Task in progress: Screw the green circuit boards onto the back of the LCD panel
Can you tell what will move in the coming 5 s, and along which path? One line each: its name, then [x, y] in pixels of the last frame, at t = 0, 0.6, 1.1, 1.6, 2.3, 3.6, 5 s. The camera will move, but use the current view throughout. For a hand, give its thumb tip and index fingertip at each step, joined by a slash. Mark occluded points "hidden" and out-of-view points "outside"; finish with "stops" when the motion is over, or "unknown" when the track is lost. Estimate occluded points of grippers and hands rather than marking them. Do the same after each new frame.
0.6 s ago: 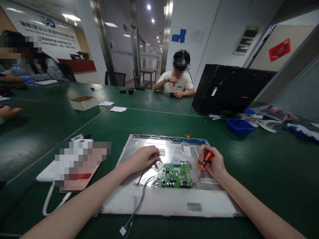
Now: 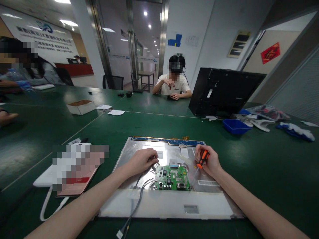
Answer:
orange and black screwdriver: [201, 161] [203, 159] [174, 134] [177, 141] [175, 144] [176, 143] [182, 143]
right hand: [201, 145]/[199, 153] [202, 143]/[200, 150] [184, 129]/[179, 133] [180, 142]/[181, 142] [180, 141]/[179, 145] [181, 142]/[181, 143] [188, 136]/[185, 141]

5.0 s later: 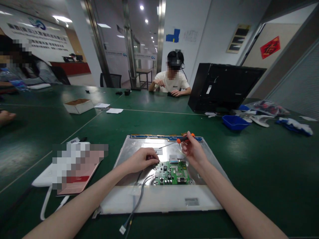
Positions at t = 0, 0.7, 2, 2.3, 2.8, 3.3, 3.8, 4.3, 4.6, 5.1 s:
orange and black screwdriver: [181, 139] [176, 141] [169, 144] [167, 143] [164, 144] stops
right hand: [187, 133]/[185, 138] [181, 138]/[181, 139] [169, 147]/[175, 129] [166, 148]/[172, 130] [163, 149]/[167, 131] [161, 153]/[166, 132] stops

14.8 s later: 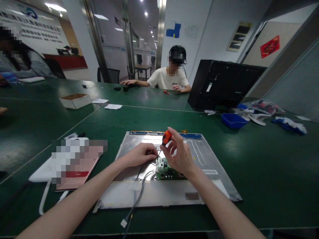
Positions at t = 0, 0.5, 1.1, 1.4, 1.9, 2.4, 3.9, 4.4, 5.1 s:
right hand: [164, 148]/[168, 129] [165, 148]/[168, 129] [163, 148]/[168, 130] [165, 148]/[168, 129] [165, 148]/[169, 128] [163, 148]/[168, 129] [164, 148]/[168, 131] [163, 142]/[167, 139] [160, 141]/[163, 138]

